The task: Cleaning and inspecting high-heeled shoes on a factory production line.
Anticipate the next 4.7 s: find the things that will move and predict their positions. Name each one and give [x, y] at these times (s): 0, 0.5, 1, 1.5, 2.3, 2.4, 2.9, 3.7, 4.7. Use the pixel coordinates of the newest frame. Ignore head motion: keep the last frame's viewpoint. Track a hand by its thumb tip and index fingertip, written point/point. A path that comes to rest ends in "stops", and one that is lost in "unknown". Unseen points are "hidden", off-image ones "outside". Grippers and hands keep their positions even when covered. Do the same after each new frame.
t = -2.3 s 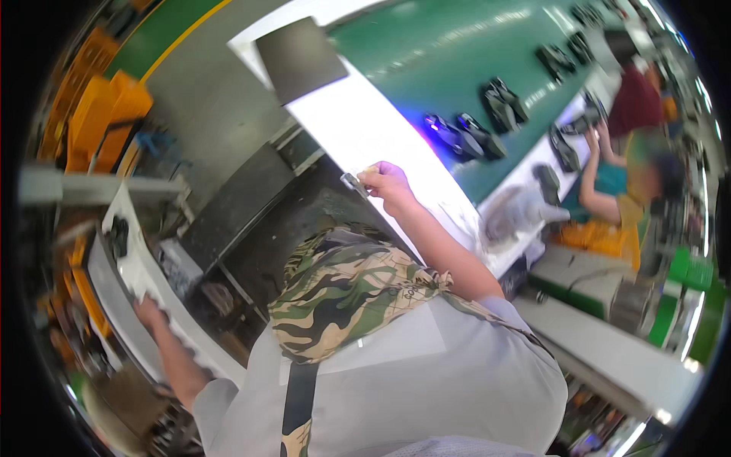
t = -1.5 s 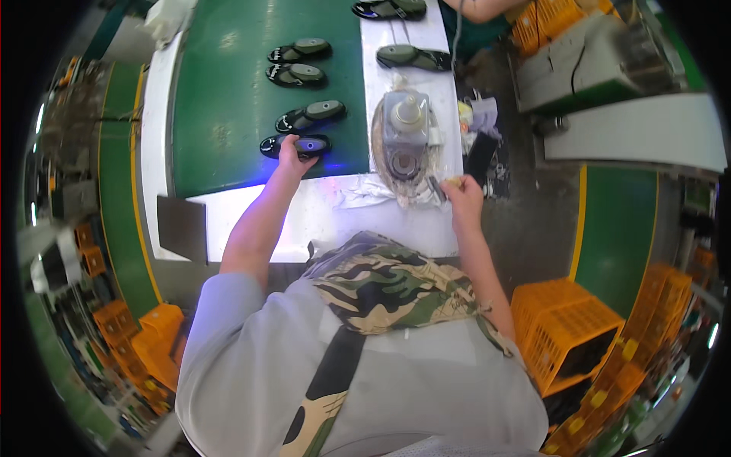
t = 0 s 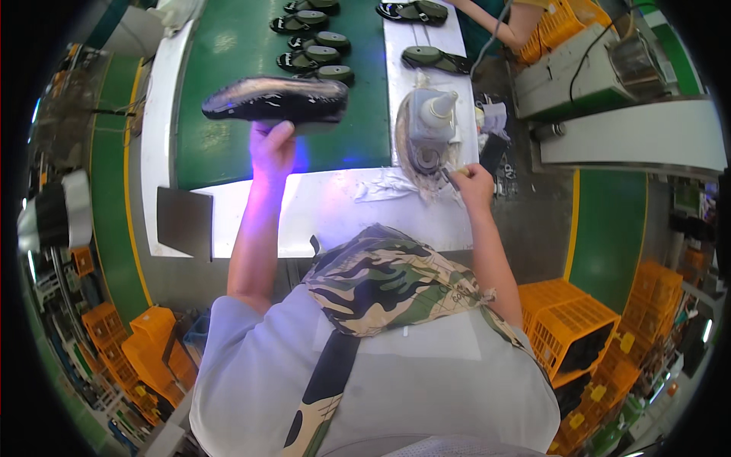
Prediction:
small cloth-wrapped brush with wooden handle: [452, 175] [397, 126] [337, 168] [317, 178] [259, 243] [258, 263] [258, 292] [255, 266] [252, 162]
glossy black heeled shoe with olive sole: [275, 101] [318, 248] [318, 326] [325, 285] [264, 352] [250, 357] [224, 376] [229, 411] [234, 409]
left hand: [291, 125]/[284, 93] [330, 184]/[313, 149] [327, 221]/[306, 193] [332, 246]/[321, 215] [291, 293]/[287, 259] [276, 298]/[273, 268] [240, 325]/[233, 304] [250, 324]/[226, 327] [257, 264]/[238, 267]
right hand: [455, 173]/[461, 174] [397, 132]/[407, 122] [339, 173]/[346, 154] [318, 186]/[322, 169] [264, 243]/[265, 230] [263, 262]/[261, 251] [264, 293]/[257, 284] [254, 268]/[254, 254] [251, 169]/[260, 155]

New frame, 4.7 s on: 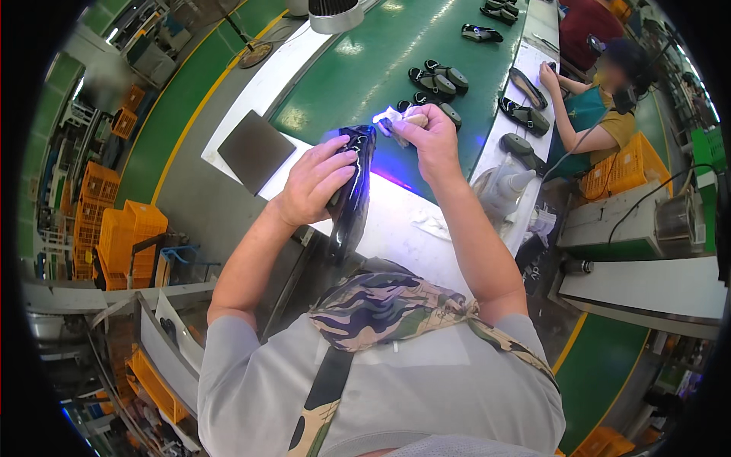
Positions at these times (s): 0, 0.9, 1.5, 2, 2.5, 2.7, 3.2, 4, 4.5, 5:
small cloth-wrapped brush with wooden handle: [397, 121] [328, 223] [377, 223] [462, 220] [494, 264] [482, 255] [432, 142] [397, 135] [412, 124] [401, 177]
glossy black heeled shoe with olive sole: [352, 189] [166, 393] [205, 418] hidden hidden hidden hidden hidden hidden hidden
glossy black heeled shoe with olive sole: [436, 106] [436, 106] [436, 106] [436, 106] [413, 152] [410, 148] [352, 148] [373, 166] [381, 175] [369, 174]
left hand: [350, 186]/[351, 167] [158, 394]/[159, 391] [188, 416]/[193, 421] [256, 216]/[254, 217] [432, 145]/[426, 155] [415, 155]/[420, 155] [369, 170]/[366, 137] [370, 180]/[377, 150] [377, 202]/[394, 171] [364, 181]/[377, 169]
right hand: [394, 125]/[406, 121] [331, 219]/[330, 214] [378, 218]/[384, 212] [459, 214]/[465, 210] [498, 263]/[505, 262] [489, 252]/[496, 252] [432, 146]/[442, 142] [397, 139]/[407, 132] [413, 126]/[426, 123] [403, 182]/[416, 174]

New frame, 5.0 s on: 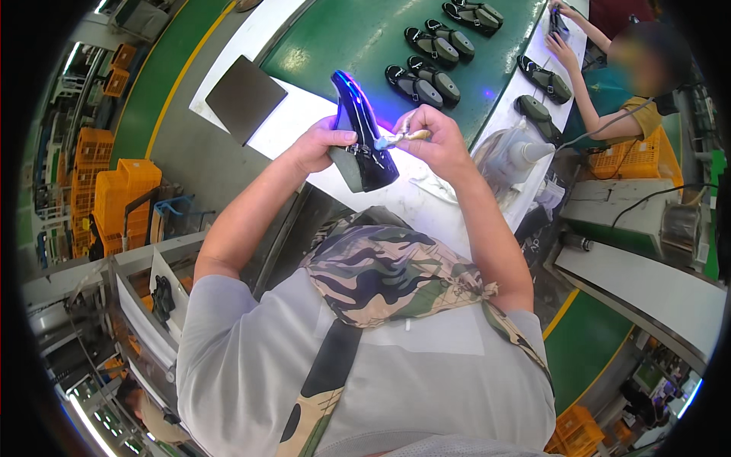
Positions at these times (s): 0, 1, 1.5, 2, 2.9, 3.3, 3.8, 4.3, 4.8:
small cloth-wrapped brush with wooden handle: [400, 138] [360, 157] [322, 148] [370, 155] [498, 257] [499, 190] [434, 77] [388, 75] [395, 59]
glossy black heeled shoe with olive sole: [362, 133] [287, 155] [106, 287] [148, 362] hidden hidden hidden hidden hidden
glossy black heeled shoe with olive sole: [413, 87] [413, 87] [413, 87] [413, 87] [404, 96] [403, 50] [344, 93] [332, 102] [352, 110]
left hand: [355, 140]/[373, 124] [314, 178]/[288, 145] [107, 286]/[100, 288] [133, 361]/[134, 366] [417, 97]/[411, 104] [395, 79]/[415, 66] [371, 100]/[372, 73] [355, 103]/[356, 74] [349, 146]/[366, 111]
right hand: [401, 144]/[418, 135] [361, 150]/[370, 144] [324, 143]/[327, 136] [367, 149]/[370, 146] [504, 256]/[509, 257] [504, 189]/[508, 190] [432, 79]/[447, 77] [388, 77]/[402, 72] [395, 64]/[411, 59]

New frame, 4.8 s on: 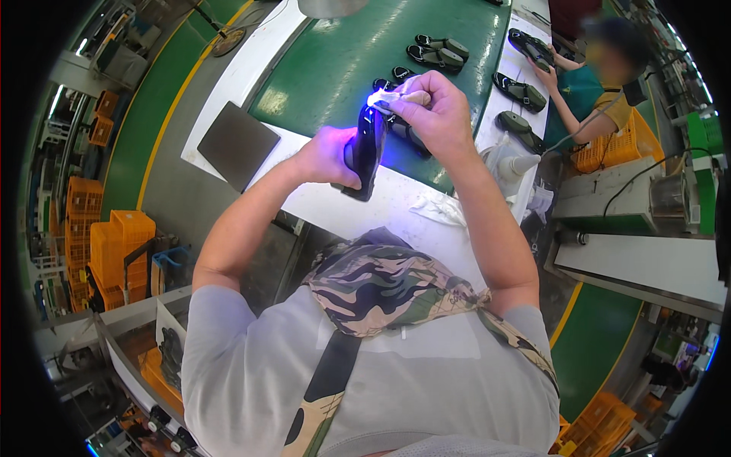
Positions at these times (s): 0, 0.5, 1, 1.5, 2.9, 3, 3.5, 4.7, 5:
small cloth-wrapped brush with wooden handle: [395, 99] [383, 146] [409, 189] [404, 175] [313, 188] [329, 188] [460, 205] [413, 129] [372, 142]
glossy black heeled shoe with olive sole: [364, 152] [360, 175] [357, 180] [338, 196] [91, 384] [86, 345] hidden hidden hidden
glossy black heeled shoe with olive sole: [407, 134] [407, 134] [407, 134] [407, 134] [407, 134] [407, 134] [407, 134] [365, 190] [349, 194]
left hand: [357, 185]/[368, 150] [354, 194]/[368, 163] [349, 180]/[354, 159] [333, 191]/[331, 167] [104, 383]/[100, 386] [100, 366]/[96, 370] [391, 153]/[381, 162] [368, 173]/[369, 153] [351, 176]/[349, 152]
right hand: [395, 104]/[410, 98] [386, 150]/[397, 142] [410, 196]/[419, 185] [403, 177]/[412, 171] [314, 182]/[317, 177] [321, 182]/[324, 177] [460, 206]/[466, 204] [413, 132]/[424, 128] [377, 143]/[385, 134]

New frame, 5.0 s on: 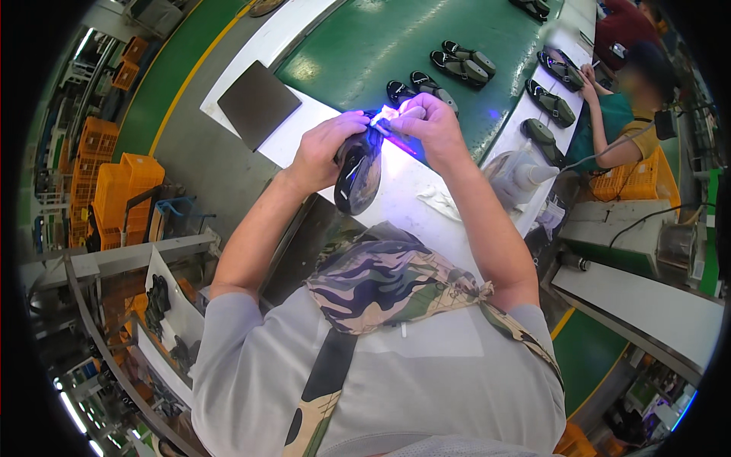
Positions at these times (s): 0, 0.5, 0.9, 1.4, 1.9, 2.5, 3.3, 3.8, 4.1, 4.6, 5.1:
small cloth-wrapped brush with wooden handle: [391, 119] [398, 109] [395, 101] [376, 150] [393, 167] [373, 163] [305, 161] [300, 163] [318, 163] [454, 192] [512, 232]
glossy black heeled shoe with olive sole: [359, 168] [366, 148] [367, 171] [350, 165] [329, 158] [303, 167] [71, 225] [50, 331] hidden hidden hidden
glossy black heeled shoe with olive sole: [403, 94] [403, 94] [403, 94] [403, 94] [403, 94] [403, 94] [403, 94] [403, 94] [403, 94] [403, 94] [407, 123]
left hand: [363, 149]/[365, 125] [358, 174]/[366, 139] [359, 207]/[373, 166] [346, 178]/[362, 161] [320, 162]/[332, 143] [299, 176]/[306, 150] [90, 219]/[71, 213] unknown
right hand: [395, 121]/[406, 113] [395, 113]/[406, 103] [393, 106]/[406, 99] [377, 155]/[389, 145] [393, 172]/[405, 163] [371, 164]/[380, 155] [305, 153]/[307, 145] [302, 158]/[303, 153] [317, 156]/[320, 153] [460, 187]/[464, 189] [509, 234]/[514, 237]

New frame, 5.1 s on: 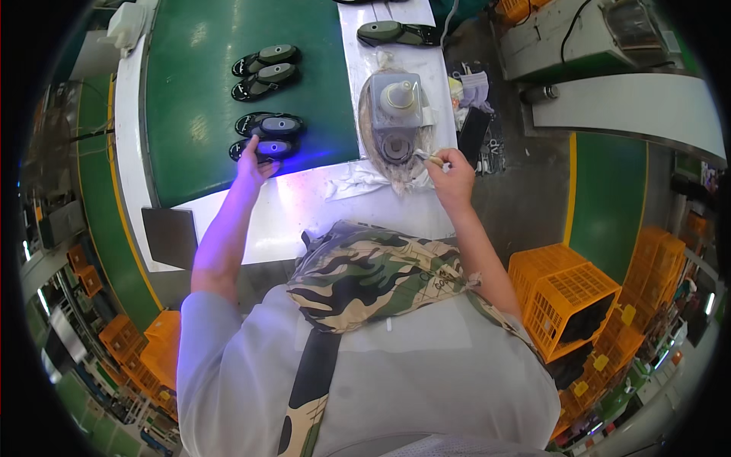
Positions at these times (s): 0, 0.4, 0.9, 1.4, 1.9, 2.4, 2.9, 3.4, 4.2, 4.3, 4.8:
small cloth-wrapped brush with wooden handle: [432, 159] [397, 156] [393, 156] [404, 150] [421, 148] [279, 165] [224, 237] [218, 268] [219, 253] [223, 256] [251, 268]
glossy black heeled shoe with olive sole: [262, 150] [264, 129] [256, 104] [240, 134] [217, 205] [237, 333] [239, 361] [230, 312] [240, 306] [236, 307] [217, 300]
glossy black heeled shoe with olive sole: [268, 125] [265, 105] [263, 76] [261, 84] stops
left hand: [257, 136]/[264, 146] [265, 117]/[274, 120] [264, 95]/[263, 96] [252, 142]/[252, 123] [236, 195]/[225, 167] [242, 269]/[214, 272] [240, 298]/[214, 304] [250, 274]/[219, 259] [263, 297]/[257, 260] [257, 296]/[253, 259] [224, 281]/[223, 253]
right hand: [430, 164]/[437, 162] [403, 162]/[403, 158] [400, 165]/[398, 160] [409, 155]/[414, 151] [420, 152]/[430, 149] [284, 172]/[292, 152] [227, 241]/[227, 225] [224, 272]/[221, 257] [223, 254]/[224, 243] [228, 258]/[229, 246] [257, 268]/[252, 258]

